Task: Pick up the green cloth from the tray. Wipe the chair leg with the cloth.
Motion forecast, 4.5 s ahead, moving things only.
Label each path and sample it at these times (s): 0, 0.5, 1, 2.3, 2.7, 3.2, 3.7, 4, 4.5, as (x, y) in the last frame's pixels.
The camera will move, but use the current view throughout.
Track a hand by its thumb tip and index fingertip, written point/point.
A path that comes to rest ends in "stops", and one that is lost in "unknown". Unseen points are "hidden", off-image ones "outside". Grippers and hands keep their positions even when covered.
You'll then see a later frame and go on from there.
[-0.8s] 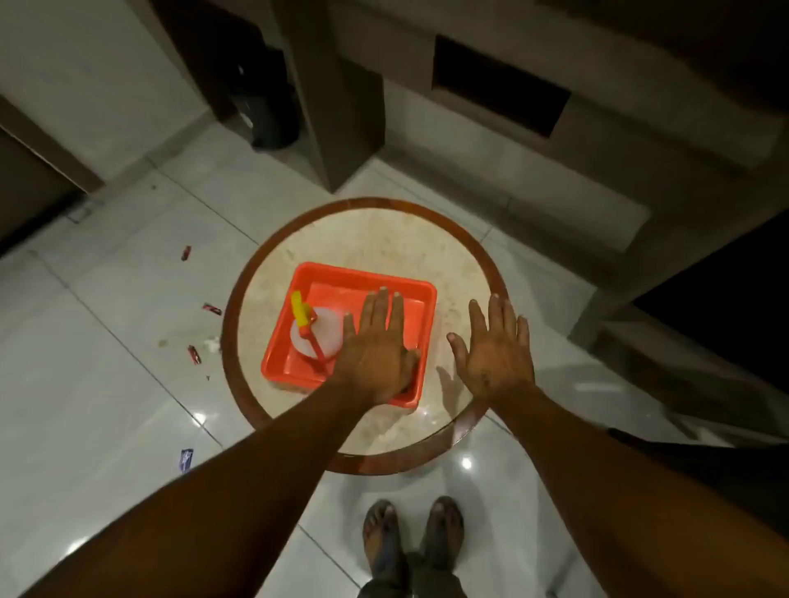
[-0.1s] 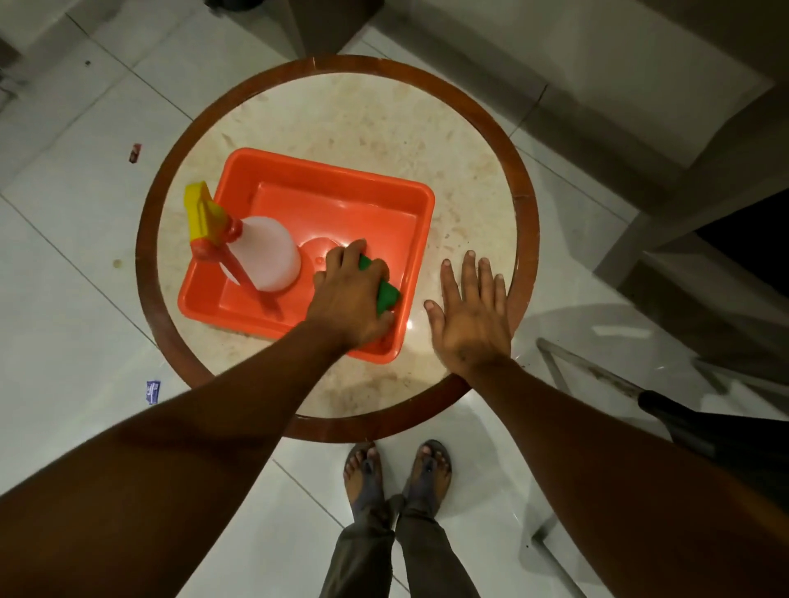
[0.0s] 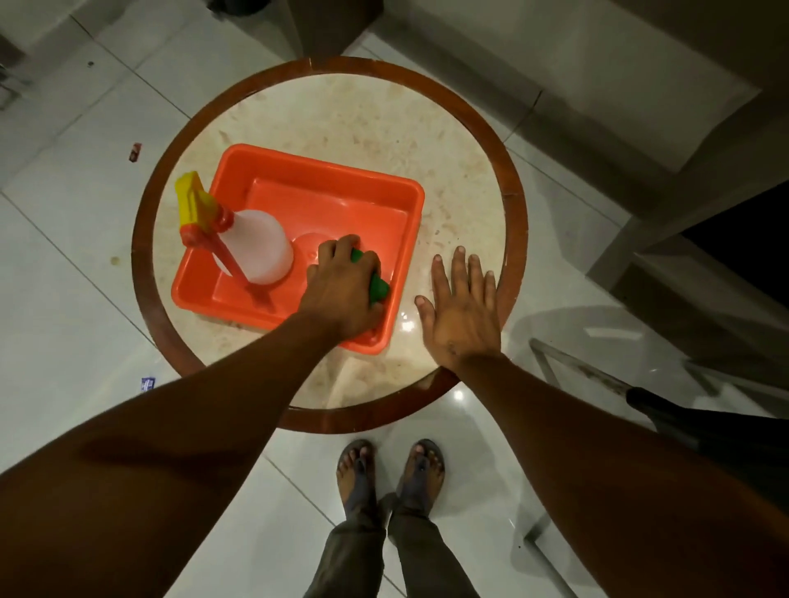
green cloth: (372, 281) (434, 410) outside (573, 591) outside outside outside (568, 587) outside
left hand: (378, 306)/(371, 274) (449, 451)/(436, 397) outside (569, 585)/(560, 573) outside outside outside (563, 579)/(565, 575) outside
right hand: (421, 296)/(442, 257) (495, 438)/(522, 381) outside outside outside outside outside stops

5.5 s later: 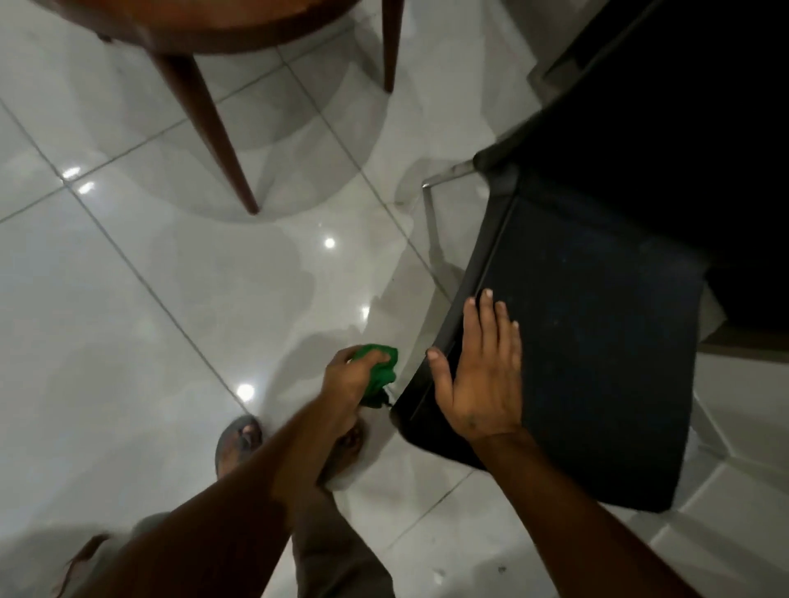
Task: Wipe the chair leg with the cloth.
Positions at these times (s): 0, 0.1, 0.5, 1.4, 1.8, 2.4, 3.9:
green cloth: (378, 370) (377, 334) (419, 186) (456, 158) (459, 159) (463, 163) (476, 151)
left hand: (388, 358)/(380, 357) (389, 320)/(379, 320) (430, 170)/(413, 174) (452, 144)/(460, 160) (456, 145)/(460, 156) (464, 145)/(460, 159) (486, 144)/(480, 154)
right hand: (433, 342)/(473, 297) (455, 287)/(497, 242) (481, 233)/(517, 187) (481, 226)/(519, 186) (478, 236)/(516, 187) (486, 239)/(522, 192) (482, 234)/(514, 186)

